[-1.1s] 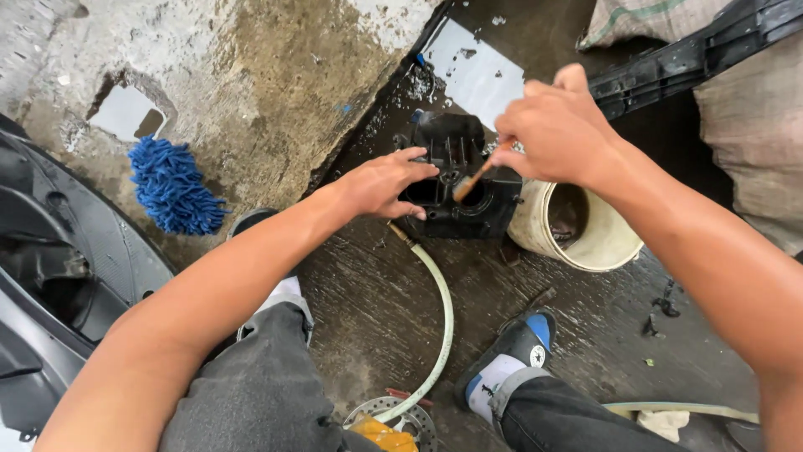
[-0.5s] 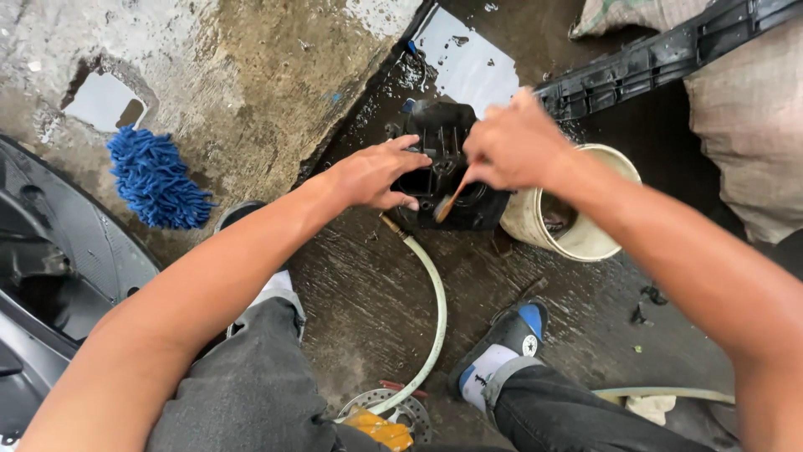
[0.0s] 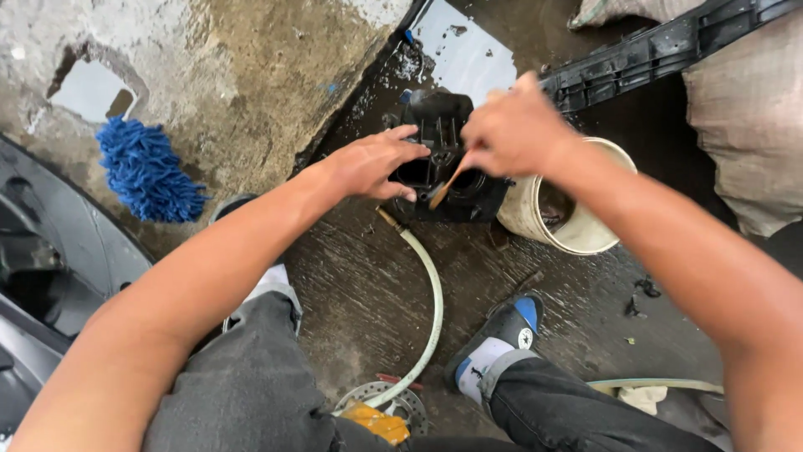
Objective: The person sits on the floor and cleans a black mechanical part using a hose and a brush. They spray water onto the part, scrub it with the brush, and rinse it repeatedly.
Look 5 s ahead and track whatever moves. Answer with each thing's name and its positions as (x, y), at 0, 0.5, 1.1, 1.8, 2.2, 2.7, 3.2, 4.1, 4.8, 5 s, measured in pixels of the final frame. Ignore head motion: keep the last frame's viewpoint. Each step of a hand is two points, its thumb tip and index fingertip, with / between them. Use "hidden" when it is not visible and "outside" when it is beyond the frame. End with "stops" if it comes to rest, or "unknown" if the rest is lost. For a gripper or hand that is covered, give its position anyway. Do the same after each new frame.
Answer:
small orange-handled brush: (452, 180) (448, 172) (445, 178) (452, 188) (450, 199) (457, 173) (452, 172) (451, 154) (468, 147) (458, 167)
left hand: (404, 196)/(422, 150) (401, 193)/(422, 151) (403, 192)/(423, 148) (405, 193)/(423, 148) (406, 208)/(424, 148) (394, 183)/(423, 149) stops
right hand: (456, 159)/(482, 155) (458, 147)/(473, 144) (459, 156)/(476, 148) (462, 164)/(480, 160) (457, 186)/(473, 171) (467, 149)/(484, 147) (459, 155)/(478, 144) (465, 133)/(479, 124) (482, 130)/(502, 120) (469, 152)/(481, 142)

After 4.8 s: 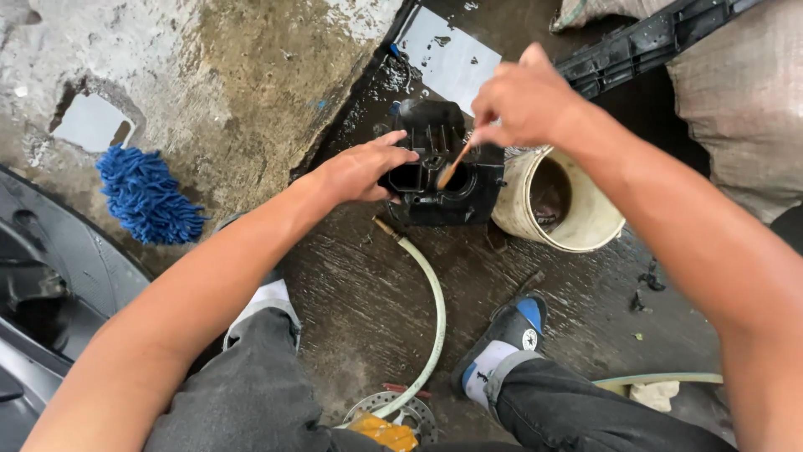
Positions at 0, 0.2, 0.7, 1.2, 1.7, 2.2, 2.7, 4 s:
small orange-handled brush: (458, 159) (449, 179) (468, 152) (614, 161) (555, 184) (475, 143) (451, 150) (445, 145)
left hand: (390, 199)/(411, 160) (393, 199)/(412, 162) (388, 199)/(410, 162) (392, 216)/(414, 163) (394, 205)/(406, 162) (399, 208)/(404, 169) (399, 204)/(404, 168) (407, 197)/(406, 163)
right hand: (471, 142)/(490, 132) (460, 164)/(471, 153) (486, 135)/(493, 131) (669, 148)/(664, 146) (573, 191)/(572, 185) (504, 131)/(510, 123) (466, 136)/(469, 126) (468, 135)/(478, 131)

